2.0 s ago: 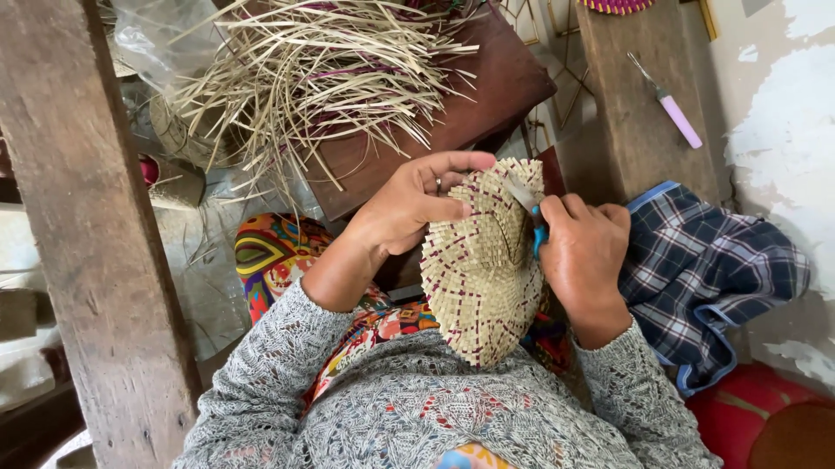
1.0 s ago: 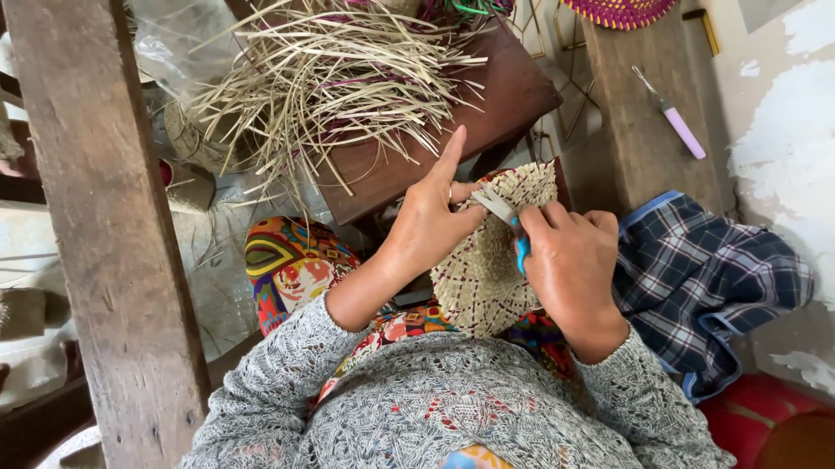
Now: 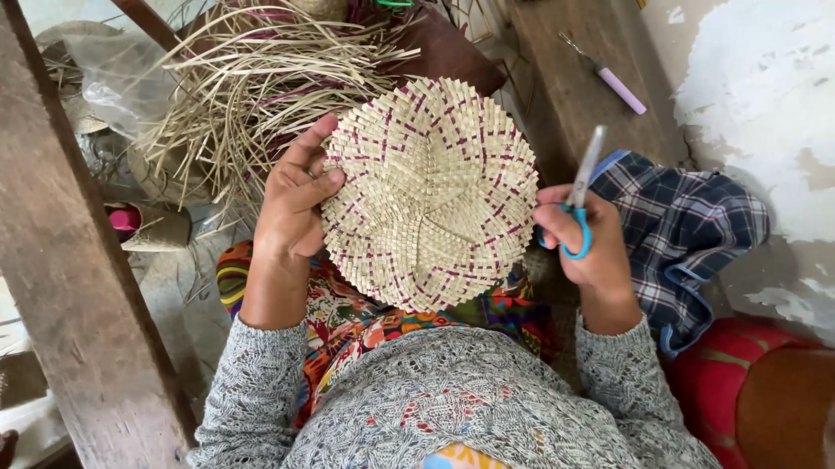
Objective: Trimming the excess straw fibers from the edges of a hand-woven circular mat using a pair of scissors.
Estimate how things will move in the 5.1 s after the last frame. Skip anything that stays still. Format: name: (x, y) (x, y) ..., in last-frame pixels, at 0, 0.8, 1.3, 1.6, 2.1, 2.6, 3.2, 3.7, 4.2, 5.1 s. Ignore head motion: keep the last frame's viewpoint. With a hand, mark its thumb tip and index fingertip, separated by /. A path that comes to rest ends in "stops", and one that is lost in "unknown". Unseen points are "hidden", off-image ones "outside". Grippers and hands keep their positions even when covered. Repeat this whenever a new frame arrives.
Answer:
round cream woven straw mat: (429, 195) (413, 229) (415, 231) (416, 231) (423, 215) (432, 210) (435, 203) (456, 264) (435, 228) (451, 216)
blue-handled scissors: (577, 203) (525, 250) (518, 247) (519, 241) (552, 238) (563, 239) (549, 252) (580, 214) (529, 256) (545, 220)
left hand: (340, 173)/(325, 121) (355, 192)/(359, 180) (363, 191)/(366, 178) (363, 190)/(366, 178) (369, 186)/(374, 175) (364, 185)/(366, 170) (364, 187)/(366, 181) (346, 259)/(385, 277) (364, 217)/(353, 191) (405, 184)/(406, 161)
right hand: (537, 210)/(541, 201) (529, 258)/(529, 247) (537, 248)/(530, 250) (539, 246)/(530, 244) (517, 247)/(526, 236) (518, 250)/(539, 222) (514, 257)/(517, 235) (566, 222)/(546, 182) (502, 260)/(504, 235) (509, 240)/(523, 193)

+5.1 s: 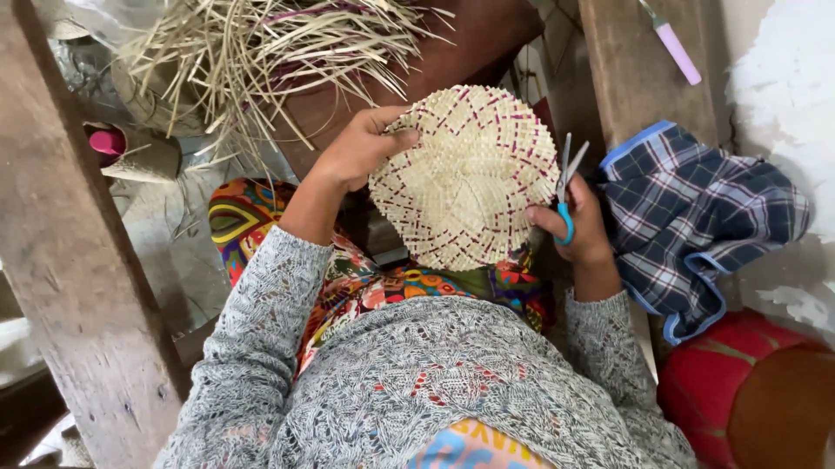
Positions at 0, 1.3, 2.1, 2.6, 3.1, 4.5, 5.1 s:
round cream woven straw mat: (465, 177) (487, 121) outside (646, 14) (653, 25) stops
blue-handled scissors: (564, 193) (692, 26) outside outside outside (694, 35) (694, 35)
pink-handled latch hook tool: (669, 39) outside outside stops
left hand: (418, 135)/(422, 110) (422, 122)/(410, 86) outside (549, 22)/outside (624, 48)/outside (568, 11)/(558, 9) (409, 161)/(416, 165)
right hand: (522, 210)/(543, 160) (681, 34)/(689, 18) outside outside (651, 66)/(669, 27) (660, 11)/(671, 7) outside

